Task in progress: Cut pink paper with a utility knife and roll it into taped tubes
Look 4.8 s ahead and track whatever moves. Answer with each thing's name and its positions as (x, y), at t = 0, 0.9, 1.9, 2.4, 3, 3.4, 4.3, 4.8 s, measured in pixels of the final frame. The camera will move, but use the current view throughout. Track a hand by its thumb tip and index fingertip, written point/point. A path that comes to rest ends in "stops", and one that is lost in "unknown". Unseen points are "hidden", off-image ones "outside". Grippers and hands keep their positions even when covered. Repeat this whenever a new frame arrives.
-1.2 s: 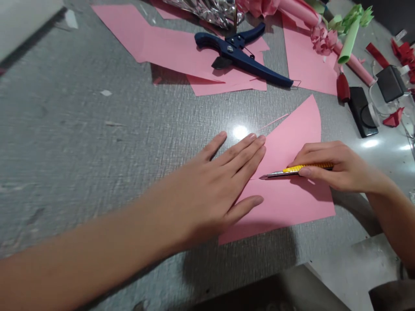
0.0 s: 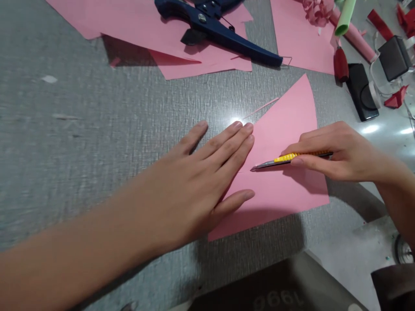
yellow utility knife: (289, 159) (295, 159) (302, 157) (308, 157) (313, 155) (316, 155) (322, 155) (325, 155)
left hand: (251, 190)/(261, 142) (250, 194)/(260, 143) (249, 192)/(265, 139) (249, 192)/(263, 140) (245, 192)/(260, 141) stops
right hand: (289, 163)/(281, 168) (298, 162)/(285, 169) (306, 159)/(293, 162) (312, 160)/(297, 162) (317, 158)/(301, 162) (320, 158)/(305, 164) (328, 157)/(311, 163) (331, 157)/(314, 162)

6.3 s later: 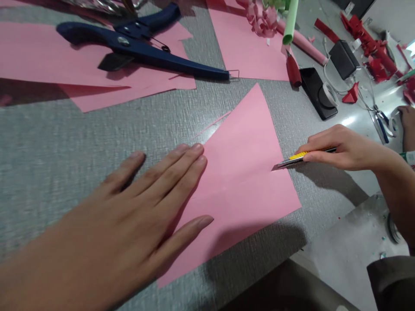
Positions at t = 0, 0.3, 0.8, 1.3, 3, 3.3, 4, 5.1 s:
yellow utility knife: (300, 157) (304, 155) (309, 154) (327, 142) (309, 132) stops
left hand: (204, 220)/(211, 161) (205, 221)/(212, 161) (207, 220)/(214, 161) (211, 215)/(213, 160) unknown
right hand: (304, 159)/(295, 162) (308, 157)/(299, 161) (314, 155)/(306, 160) (326, 143)/(315, 144) (245, 166)/(233, 149) (245, 166)/(232, 150) (249, 164)/(236, 146) (247, 165)/(234, 149)

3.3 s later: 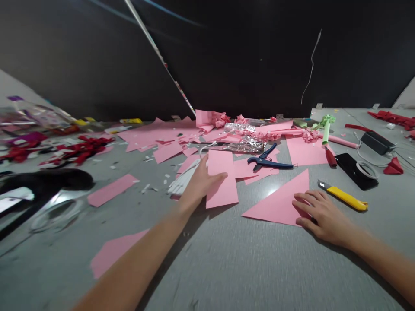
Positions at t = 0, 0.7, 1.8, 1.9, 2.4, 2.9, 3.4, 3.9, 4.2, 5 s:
rectangular pink paper offcut: (227, 173) (240, 180) stops
long pink paper strip: hidden hidden hidden hidden hidden hidden (277, 128) (273, 120) (271, 116) (235, 143)

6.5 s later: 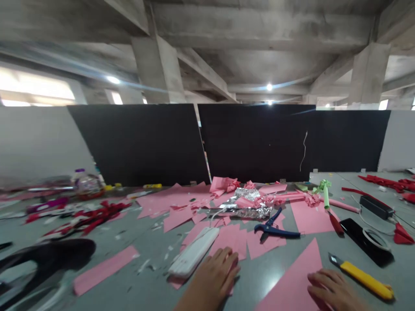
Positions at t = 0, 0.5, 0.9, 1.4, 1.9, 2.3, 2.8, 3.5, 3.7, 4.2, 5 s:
rectangular pink paper offcut: (235, 242) (226, 249) (212, 267) (223, 249) (216, 270) (208, 297) stops
long pink paper strip: (222, 242) (204, 274) (204, 275) (219, 248) (194, 286) outside stops
white power bank: (194, 252) (194, 252) (194, 252) (194, 252) (194, 252) (206, 247) (209, 264) (214, 296) (212, 292) (200, 285) (198, 290)
left hand: (237, 271)/(241, 263) (252, 270)/(251, 261) (260, 260)/(263, 250) (214, 265)/(219, 261) outside/(220, 282) (207, 262)/(203, 248) unknown

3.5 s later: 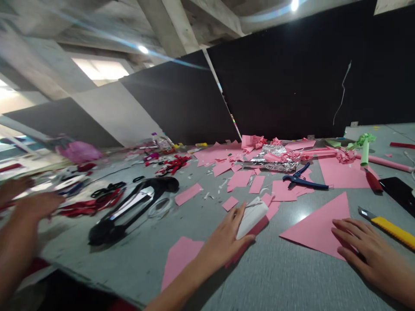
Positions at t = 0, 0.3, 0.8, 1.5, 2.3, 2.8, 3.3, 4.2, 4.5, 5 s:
white power bank: (250, 218) (249, 215) (241, 209) (235, 213) stops
stack of pink paper squares: (241, 179) (241, 179) (241, 179) (241, 179) (242, 178) (224, 165) (233, 172) (260, 192) (279, 213) (284, 210)
left hand: (253, 232)/(247, 202) (249, 227)/(245, 202) (242, 217)/(237, 198) (245, 171)/(240, 172) (245, 179)/(243, 172) (222, 160)/(217, 155) unknown
right hand: (339, 248)/(329, 230) (339, 248)/(329, 231) (339, 247)/(330, 231) (337, 243)/(328, 227) (339, 248)/(329, 230) (343, 250)/(332, 229) (341, 249)/(329, 229) (341, 247)/(329, 231) (340, 246)/(329, 232) (327, 235)/(319, 220)

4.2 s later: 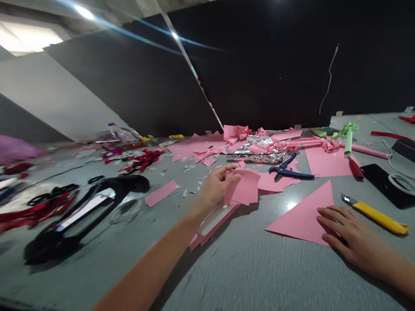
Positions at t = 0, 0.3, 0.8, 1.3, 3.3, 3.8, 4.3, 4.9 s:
triangular pink paper sheet: (309, 217) (309, 217) (309, 217) (309, 217) (309, 217) (309, 217) (314, 212) (305, 247)
stack of pink paper squares: (243, 187) (264, 208) (269, 204) (212, 175) stops
single pink paper square: hidden hidden hidden (273, 219) (272, 184) stops
left hand: (242, 176)/(238, 168) (260, 199)/(258, 179) (257, 196)/(258, 194) (204, 172)/(203, 166) (274, 193)/(276, 192) (272, 193)/(278, 193) (290, 241)/(297, 232) (278, 235)/(293, 237)
right hand: (324, 234)/(314, 220) (324, 233)/(314, 220) (312, 225)/(304, 211) (288, 226)/(295, 234) (292, 224)/(294, 227) (279, 216)/(277, 218) (302, 216)/(295, 213) (321, 236)/(309, 223)

